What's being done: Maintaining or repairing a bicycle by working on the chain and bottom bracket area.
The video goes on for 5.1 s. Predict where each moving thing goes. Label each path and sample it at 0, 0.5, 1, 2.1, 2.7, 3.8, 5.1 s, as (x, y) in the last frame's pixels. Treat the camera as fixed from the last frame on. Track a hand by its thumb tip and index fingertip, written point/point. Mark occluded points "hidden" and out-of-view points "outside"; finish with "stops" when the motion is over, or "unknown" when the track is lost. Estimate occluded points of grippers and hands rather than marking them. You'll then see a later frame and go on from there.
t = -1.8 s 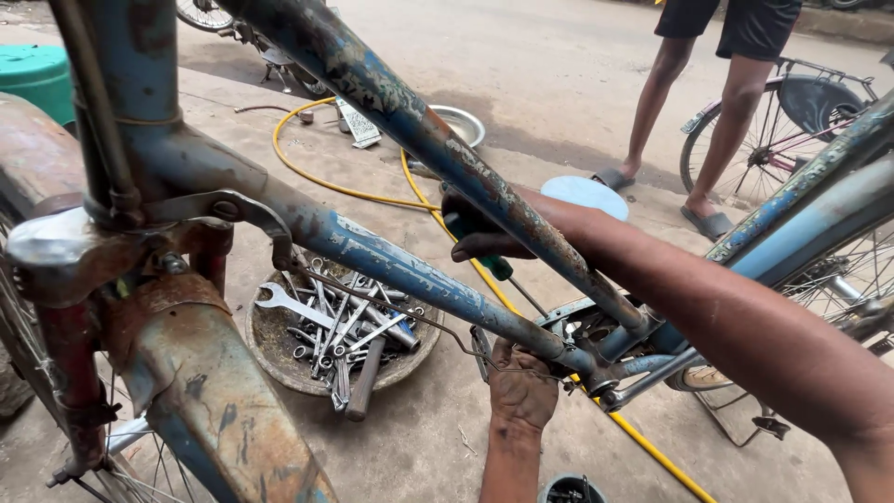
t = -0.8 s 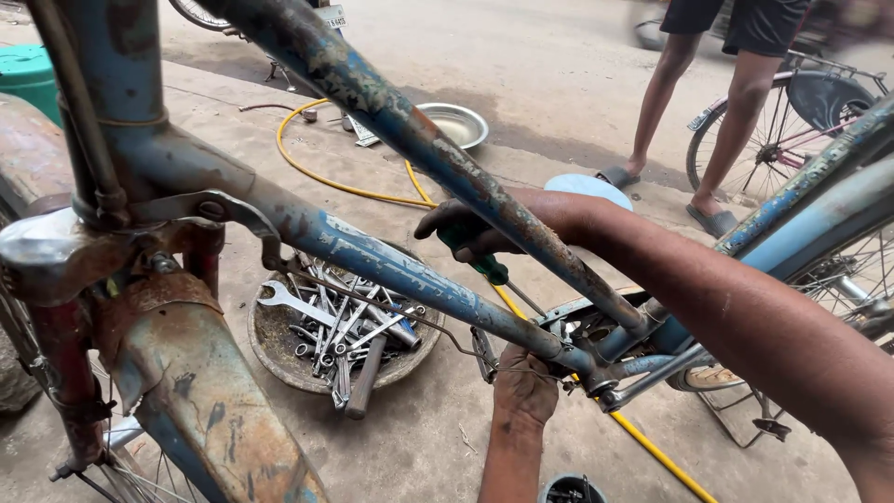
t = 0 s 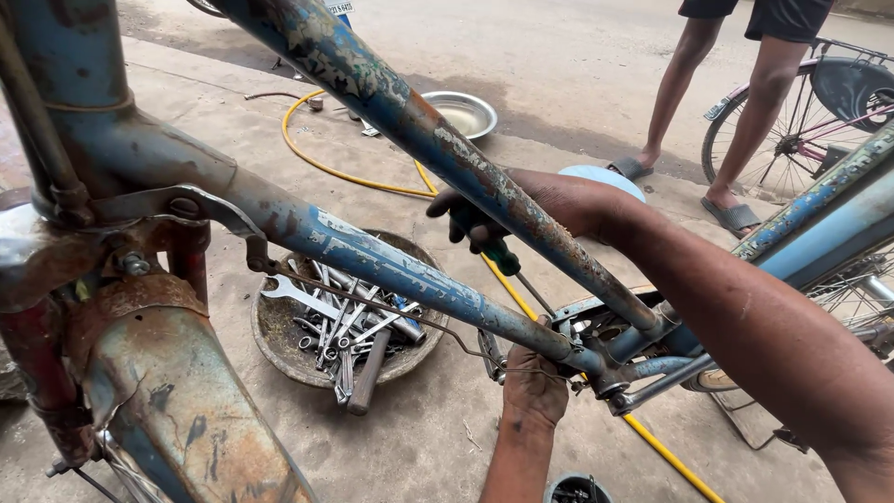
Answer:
right hand: (473, 243)/(435, 211) (477, 240)/(440, 210) (470, 257)/(434, 239) (470, 266)/(437, 236) (463, 267)/(435, 225) (462, 266)/(437, 238) (468, 248)/(431, 217)

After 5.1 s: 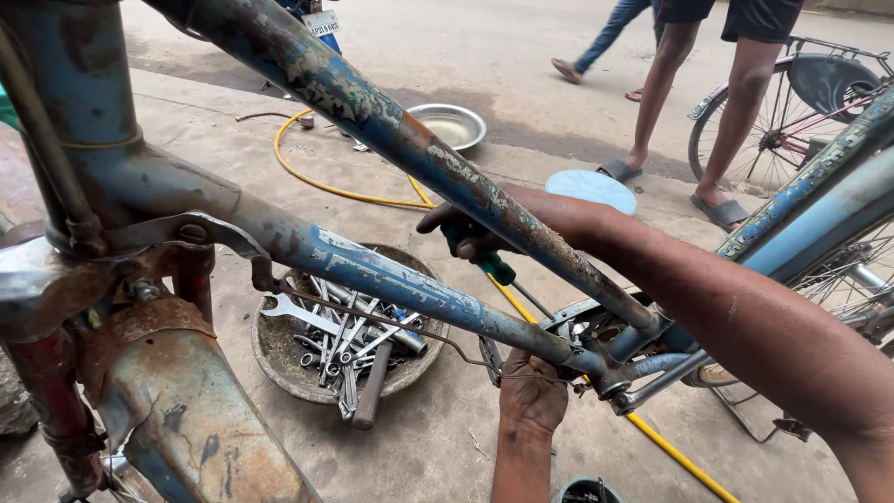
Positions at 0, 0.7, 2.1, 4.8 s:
green-handled screwdriver: (503, 274) (505, 267) (498, 272) outside
metal pedal with crank arm: (670, 376) (670, 376) (670, 376) (709, 375)
left hand: (531, 335)/(539, 330) (533, 333)/(540, 331) (536, 334)/(543, 331) outside
right hand: (460, 260)/(422, 231) (466, 244)/(465, 239) (455, 259)/(426, 229) (736, 399)/(694, 394)

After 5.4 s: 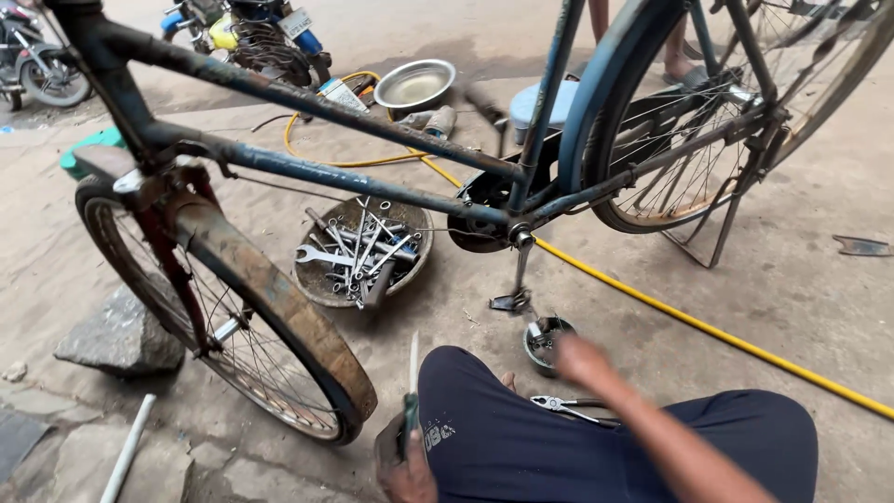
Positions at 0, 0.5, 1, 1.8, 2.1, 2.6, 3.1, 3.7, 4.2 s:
green-handled screwdriver: (411, 398) (576, 377) (684, 405) (483, 266) (477, 266) (478, 264) (480, 256) (482, 262) (523, 295)
metal pedal with crank arm: (514, 296) (514, 296) (442, 300) (596, 188) stops
left hand: (409, 430)/(403, 418) (497, 392)/(476, 361) (407, 295)/(420, 282) (454, 215)/(453, 197) (453, 211)/(452, 198) (453, 209)/(454, 203) (459, 205)/(457, 203) (460, 207)/(459, 204) (474, 226)/(470, 196)
right hand: (537, 353)/(554, 346) (575, 379)/(563, 378) (660, 403)/(657, 390) (485, 291)/(493, 267) (474, 289)/(486, 265) (489, 280)/(478, 269) (478, 275)/(490, 256) (483, 274)/(489, 257) (524, 306)/(527, 287)

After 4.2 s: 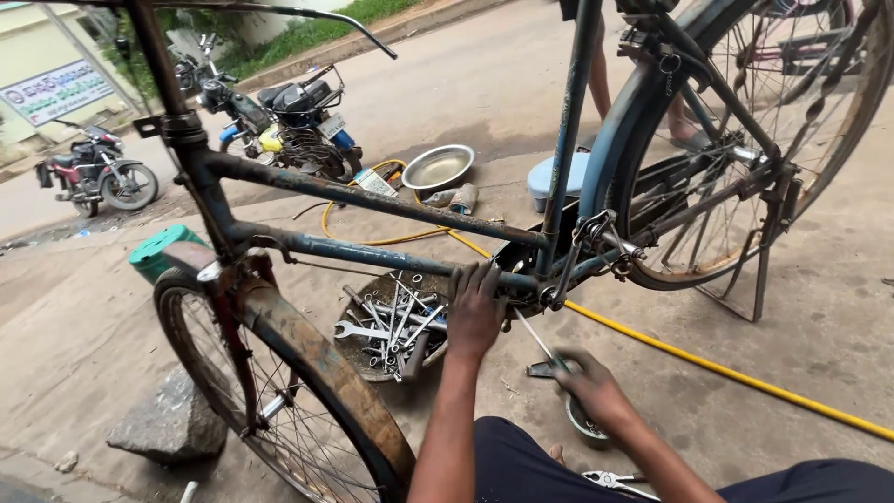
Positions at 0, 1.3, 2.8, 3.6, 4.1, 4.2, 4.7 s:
green-handled screwdriver: (555, 361) hidden (411, 239) (415, 245) (401, 252) stops
left hand: (500, 297)/(494, 270) (453, 310)/(464, 301) (444, 308)/(461, 295) (438, 312)/(462, 291) (428, 315)/(461, 290) stops

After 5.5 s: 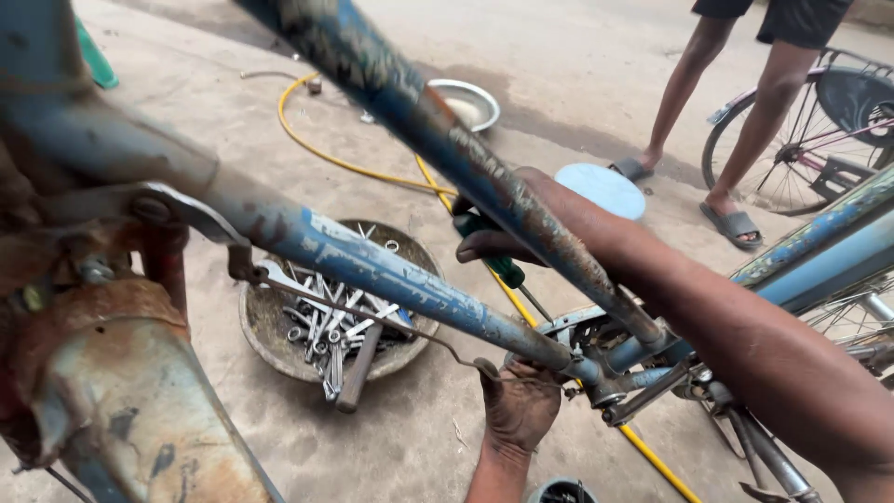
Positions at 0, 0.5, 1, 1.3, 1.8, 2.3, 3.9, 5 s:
green-handled screwdriver: (511, 275) (513, 274) (508, 287) (517, 273) (508, 279) (511, 292) hidden outside
metal pedal with crank arm: (740, 433) (740, 433) (740, 433) (740, 433) (740, 433) (740, 433) (660, 370) (570, 345)
left hand: (479, 363)/(535, 350) (484, 361)/(530, 357) (480, 364)/(539, 346) (481, 363)/(547, 340) (480, 368)/(541, 345) (482, 366)/(532, 357) outside outside
right hand: (466, 258)/(458, 223) (473, 259)/(444, 221) (469, 278)/(435, 238) (472, 265)/(455, 214) (468, 277)/(444, 237) (470, 290)/(419, 255) outside outside

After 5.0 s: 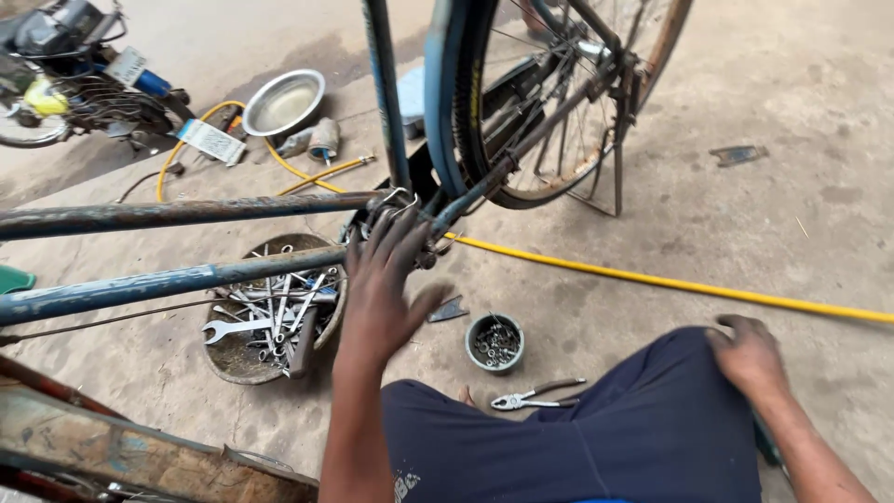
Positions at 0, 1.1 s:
rusty blue bicycle: (419, 224) (422, 203)
metal pedal with crank arm: (398, 217) (447, 214)
left hand: (449, 285)/(426, 228) (266, 290)/(187, 358)
right hand: (711, 331)/(724, 318) (528, 183)/(529, 153)

